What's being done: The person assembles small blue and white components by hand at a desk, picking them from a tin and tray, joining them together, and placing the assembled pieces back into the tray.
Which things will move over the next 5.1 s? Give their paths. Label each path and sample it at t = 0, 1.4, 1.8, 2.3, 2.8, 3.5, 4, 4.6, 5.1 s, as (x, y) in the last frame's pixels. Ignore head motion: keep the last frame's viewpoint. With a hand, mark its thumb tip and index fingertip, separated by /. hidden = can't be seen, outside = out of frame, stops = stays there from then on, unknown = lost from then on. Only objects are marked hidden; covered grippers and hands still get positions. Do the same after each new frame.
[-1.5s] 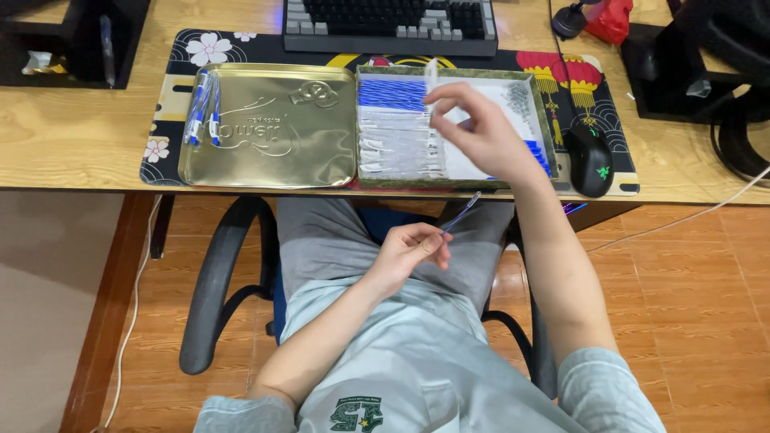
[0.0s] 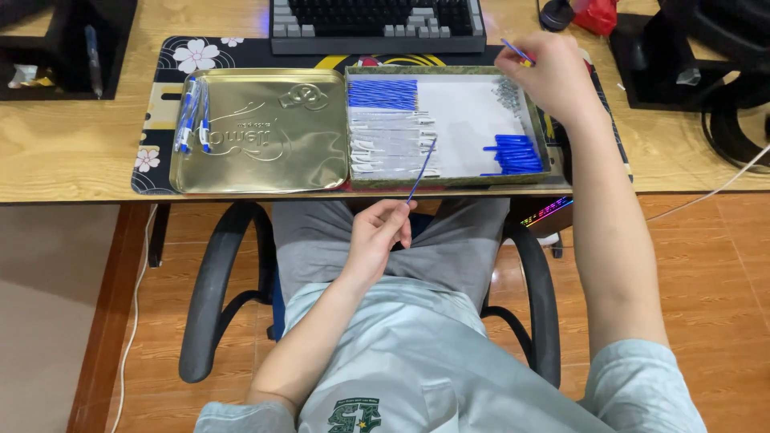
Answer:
blue ink refill: (519, 52) (510, 72) (514, 72) (570, 92) (603, 138) (489, 208) (450, 241) (448, 243) (444, 239)
blue ink refill: (421, 172) (384, 83) hidden hidden hidden hidden hidden hidden hidden
clear pen with white clip: (205, 117) (205, 117) (205, 117) (205, 117) (218, 112) (398, 205) (408, 208) (409, 209) (402, 206)
left hand: (405, 208)/(414, 210) (352, 88)/(353, 92) (343, 82)/(344, 86) (198, 125)/(200, 120) (206, 134)/(191, 130) (373, 199)/(354, 168) (390, 204)/(382, 181) stops
right hand: (508, 62)/(513, 73) (505, 79)/(512, 89) (507, 78)/(528, 92) (548, 95)/(544, 104) (594, 121)/(559, 124) (468, 200)/(453, 198) (418, 224)/(408, 213) (416, 222)/(406, 213) (413, 220)/(404, 211)

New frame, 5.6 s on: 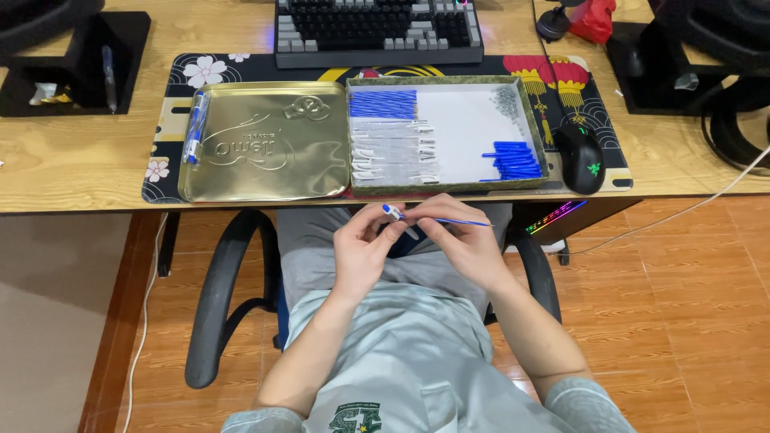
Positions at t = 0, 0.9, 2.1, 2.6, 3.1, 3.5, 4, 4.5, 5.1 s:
blue ink refill: (455, 221) (467, 211) (537, 167) (538, 164) (534, 168) (534, 161) (477, 233) (478, 191) (468, 105)
clear pen with white clip: (401, 223) (421, 230) (421, 227) (423, 228) (421, 229) (412, 226) (421, 219) (451, 189) (423, 115)
blue pen plunger: hidden (436, 222) (513, 166) (512, 165) (507, 170) (507, 168) hidden hidden hidden
left hand: (404, 222)/(399, 205) (429, 236)/(427, 224) (428, 238)/(433, 222) (427, 238)/(433, 222) (428, 238)/(432, 223) (416, 230)/(418, 199) (396, 212)/(398, 194) (431, 238)/(439, 233) (440, 249)/(447, 247)
right hand: (419, 219)/(408, 217) (431, 224)/(430, 220) (525, 171)/(520, 167) (525, 171)/(522, 164) (518, 173)/(515, 167) (518, 171)/(517, 164) (461, 240)/(448, 214) (445, 202)/(443, 196) (440, 131)/(443, 121)

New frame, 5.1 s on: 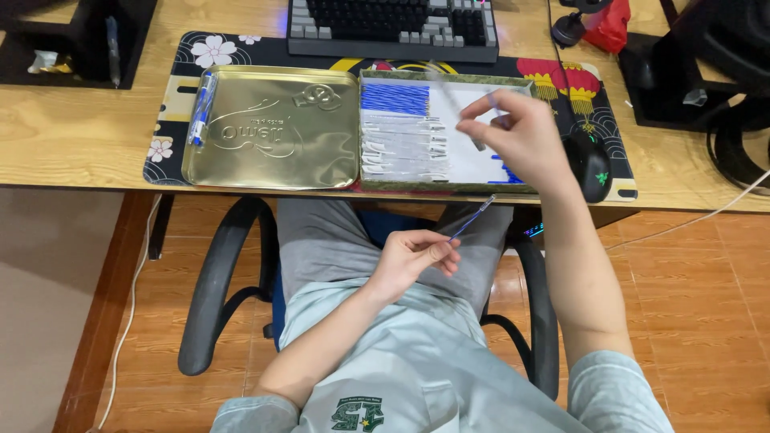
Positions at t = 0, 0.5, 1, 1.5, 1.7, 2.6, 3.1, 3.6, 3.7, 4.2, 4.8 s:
blue ink refill: (493, 101) (419, 136) (459, 127) (530, 55) (535, 72) (538, 72) (479, 87) (484, 89) (484, 87) (501, 89) (556, 131)
clear pen with white clip: (455, 106) (402, 148) hidden hidden hidden hidden hidden hidden hidden hidden hidden
blue ink refill: (470, 220) (462, 203) (415, 172) (421, 169) (416, 165) (398, 113) (398, 89) (401, 88) (403, 87) hidden hidden
left hand: (449, 245)/(457, 244) (440, 233)/(446, 232) (409, 207)/(418, 204) (410, 208)/(416, 214) (405, 205)/(413, 207) (375, 113)/(371, 115) (365, 89)/(363, 86) (388, 110)/(381, 97) (385, 107)/(382, 99) (375, 86)/(361, 89) (222, 127)/(208, 119)
right hand: (462, 126)/(466, 116) (416, 155)/(418, 148) (434, 146)/(427, 138) (513, 76)/(515, 80) (538, 90)/(550, 103) (536, 82)/(557, 100) (469, 93)/(468, 104) (475, 97)/(473, 106) (476, 98)/(474, 108) (491, 97)/(485, 108) (540, 138)/(533, 139)

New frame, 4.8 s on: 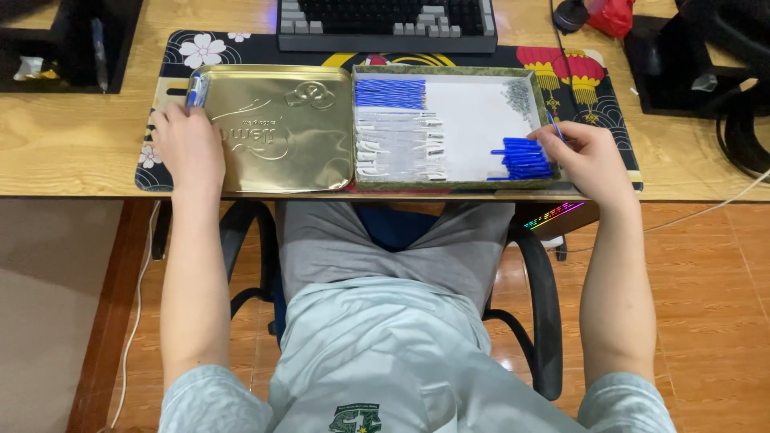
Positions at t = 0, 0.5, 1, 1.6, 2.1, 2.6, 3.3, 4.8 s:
blue ink refill: (557, 127) (556, 134) (473, 181) (499, 198) (467, 244) (456, 247) (463, 219) (550, 179)
clear pen with white clip: (192, 102) (197, 96) (423, 202) (426, 219) (421, 224) (418, 224) (429, 232) (438, 230)
blue pen plunger: hidden hidden hidden hidden hidden hidden (435, 221) (524, 179)
left hand: (214, 130)/(199, 123) (196, 123)/(193, 119) (412, 211)/(414, 190) (425, 223)/(418, 211) (410, 209)/(412, 195) (409, 211)/(407, 200) (434, 234)/(427, 223) (437, 233)/(440, 221)
right hand: (541, 135)/(533, 136) (540, 143)/(532, 142) (451, 192)/(445, 177) (474, 201)/(455, 201) (439, 228)/(429, 219) (433, 226)/(419, 218) (437, 223)/(430, 210) (538, 187)/(538, 176)

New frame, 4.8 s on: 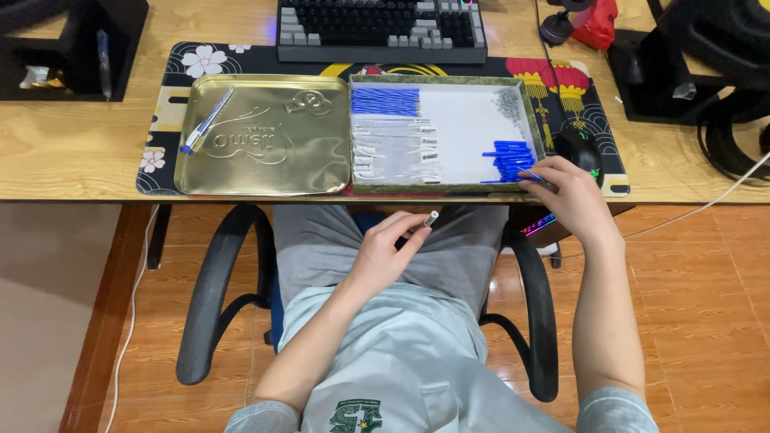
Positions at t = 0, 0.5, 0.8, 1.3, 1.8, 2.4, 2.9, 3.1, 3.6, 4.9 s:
blue ink refill: (535, 179) (495, 207) (471, 225) (498, 193) (519, 118) (453, 82) (401, 135) (414, 124) (476, 75) (408, 159)
clear pen with white clip: (426, 224) (424, 226) (440, 220) (459, 205) (486, 103) (433, 101) (389, 147) hidden hidden hidden
blue ink refill: hidden hidden hidden hidden (430, 208) (435, 211) (434, 210) (414, 189) (406, 182) (388, 174)
left hand: (427, 231)/(430, 219) (423, 232)/(420, 208) (415, 223)/(418, 211) (426, 234)/(432, 227) (425, 231)/(435, 225) (427, 234)/(439, 232) (427, 232)/(436, 228) (416, 222)/(427, 218) (407, 215)/(418, 214) (401, 211)/(420, 209)
right hand: (524, 187)/(523, 176) (483, 211)/(476, 209) (461, 238)/(449, 222) (459, 210)/(458, 198) (469, 120)/(465, 110) (432, 95)/(420, 97) (398, 154)/(398, 143) (396, 135)/(392, 140) (444, 98)/(440, 94) (400, 163)/(394, 165)

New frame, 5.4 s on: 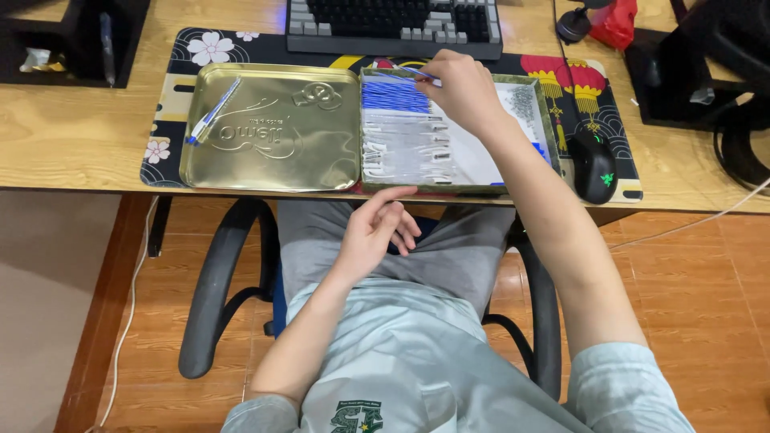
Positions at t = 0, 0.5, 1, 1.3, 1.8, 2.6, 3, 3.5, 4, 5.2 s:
blue ink refill: (420, 73) (402, 81) (466, 58) (522, 87) (539, 170) (470, 245) (457, 253) (471, 207) (457, 214) (553, 186)
clear pen with white clip: (214, 111) (214, 111) (223, 102) (223, 110) (309, 164) (414, 218) (409, 209) (415, 222) (424, 226) (440, 230)
blue pen plunger: hidden hidden hidden hidden hidden hidden hidden hidden (428, 220) (525, 182)
left hand: (400, 205)/(415, 191) (382, 190)/(401, 187) (236, 116)/(223, 111) (213, 127)/(203, 128) (302, 166)/(288, 148) (400, 207)/(400, 189) (397, 204)/(396, 186) (414, 217)/(411, 199) (430, 229)/(418, 221) (438, 238)/(443, 216)
right hand: (416, 85)/(420, 83) (401, 87)/(405, 83) (455, 71)/(453, 76) (505, 95)/(494, 98) (532, 156)/(499, 158) (434, 230)/(424, 221) (424, 226)/(416, 218) (457, 205)/(434, 201) (429, 225)/(428, 215) (540, 187)/(537, 179)

